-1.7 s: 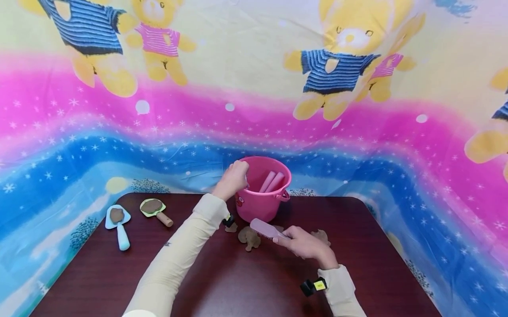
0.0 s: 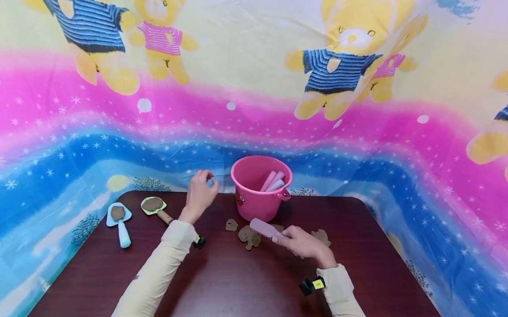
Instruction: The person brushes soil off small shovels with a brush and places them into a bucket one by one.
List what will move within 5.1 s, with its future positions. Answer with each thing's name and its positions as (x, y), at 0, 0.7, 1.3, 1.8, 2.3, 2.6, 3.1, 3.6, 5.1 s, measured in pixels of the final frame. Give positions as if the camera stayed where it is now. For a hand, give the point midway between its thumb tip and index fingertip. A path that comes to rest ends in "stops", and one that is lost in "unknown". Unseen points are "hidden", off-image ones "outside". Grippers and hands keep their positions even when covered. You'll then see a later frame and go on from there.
green shovel with wooden handle: (156, 208) (153, 204) (158, 207) (159, 208) (163, 209) (173, 209) (206, 216) (226, 223) (234, 222)
pink brush: (268, 230) (266, 231) (267, 231) (266, 231) (265, 230) (264, 227) (262, 224) (253, 223) (247, 220)
left hand: (216, 179) (162, 210) (159, 225) (156, 225) (156, 224) (165, 222) (192, 229) (213, 232) (230, 228)
right hand: (280, 247) (279, 248) (280, 248) (279, 248) (277, 248) (276, 245) (270, 241) (262, 243) (252, 241)

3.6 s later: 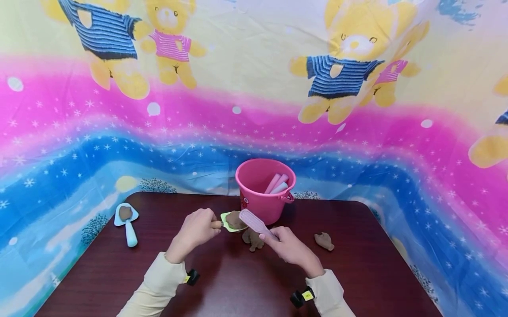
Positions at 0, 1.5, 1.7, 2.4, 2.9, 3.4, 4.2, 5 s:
green shovel with wooden handle: (231, 222) (238, 221) (237, 219) (234, 217) (235, 216) (238, 217) stops
pink brush: (256, 224) (251, 221) (255, 219) (259, 217) (263, 213) (251, 218) (252, 218) (265, 213)
left hand: (217, 231) (235, 229) (232, 227) (226, 224) (226, 224) (228, 228) (229, 225) (226, 223)
right hand: (265, 243) (256, 241) (261, 240) (265, 237) (267, 232) (256, 239) (256, 239) (271, 232)

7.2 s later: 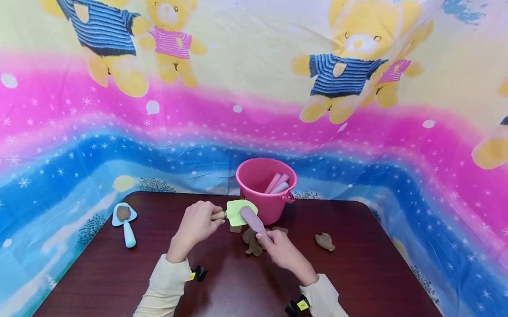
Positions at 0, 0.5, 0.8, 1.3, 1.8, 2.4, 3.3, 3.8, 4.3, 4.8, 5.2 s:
green shovel with wooden handle: (235, 213) (234, 212) (235, 212) (235, 220) (245, 220) (248, 220) (247, 219) (246, 215) stops
pink brush: (255, 222) (265, 217) (270, 217) (272, 216) (269, 213) (268, 212) (254, 217) (255, 216) (266, 211) (276, 206) (280, 204)
left hand: (223, 223) (223, 220) (223, 218) (223, 229) (233, 233) (239, 235) (241, 231) (236, 229) (234, 229) (233, 229) (230, 227)
right hand: (262, 243) (270, 236) (277, 235) (279, 235) (277, 234) (276, 233) (257, 239) (259, 239) (273, 233) (282, 228) (286, 226)

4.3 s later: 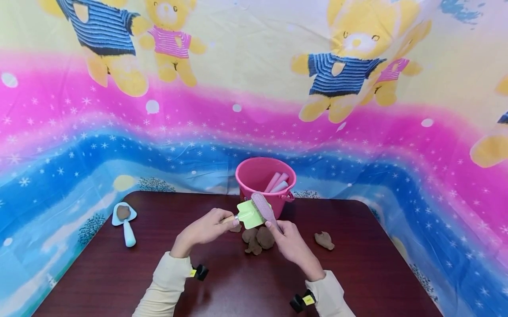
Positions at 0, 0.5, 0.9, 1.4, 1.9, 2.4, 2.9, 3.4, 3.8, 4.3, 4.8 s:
pink brush: (265, 210) (275, 205) (279, 203) (267, 206) (251, 215) (255, 213) (262, 208) (269, 205) (276, 202) (272, 203) (258, 211)
right hand: (272, 232) (282, 226) (285, 224) (274, 229) (253, 236) (258, 235) (267, 231) (276, 228) (282, 225) (279, 226) (263, 235)

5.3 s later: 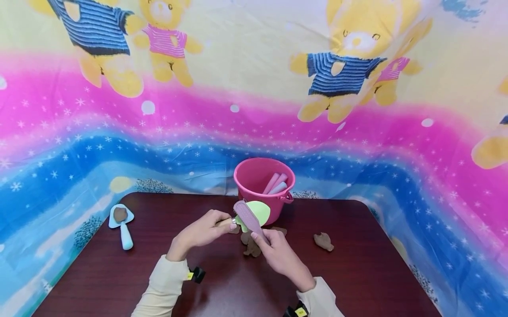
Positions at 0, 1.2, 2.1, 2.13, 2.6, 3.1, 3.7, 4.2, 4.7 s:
pink brush: (249, 218) (264, 209) (276, 204) (277, 205) (279, 204) (272, 204) (252, 216) (256, 214) (264, 209)
right hand: (251, 239) (269, 232) (282, 227) (282, 227) (286, 226) (278, 228) (258, 240) (262, 238) (273, 233)

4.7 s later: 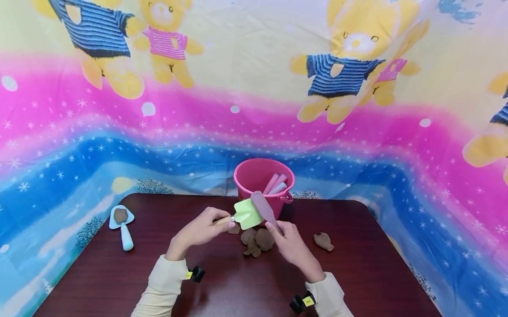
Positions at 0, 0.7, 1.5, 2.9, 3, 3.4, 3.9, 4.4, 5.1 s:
green shovel with wooden handle: (245, 215) (243, 212) (239, 194) (250, 169) (251, 171) (251, 179) (249, 183) (261, 181) (269, 185)
pink brush: (264, 209) (273, 206) (271, 217) (265, 229) (264, 230) stops
left hand: (235, 229) (230, 227) (232, 210) (243, 180) (243, 179) (246, 177) (254, 180) (259, 176) (244, 171)
right hand: (273, 233) (280, 228) (280, 236) (275, 247) stops

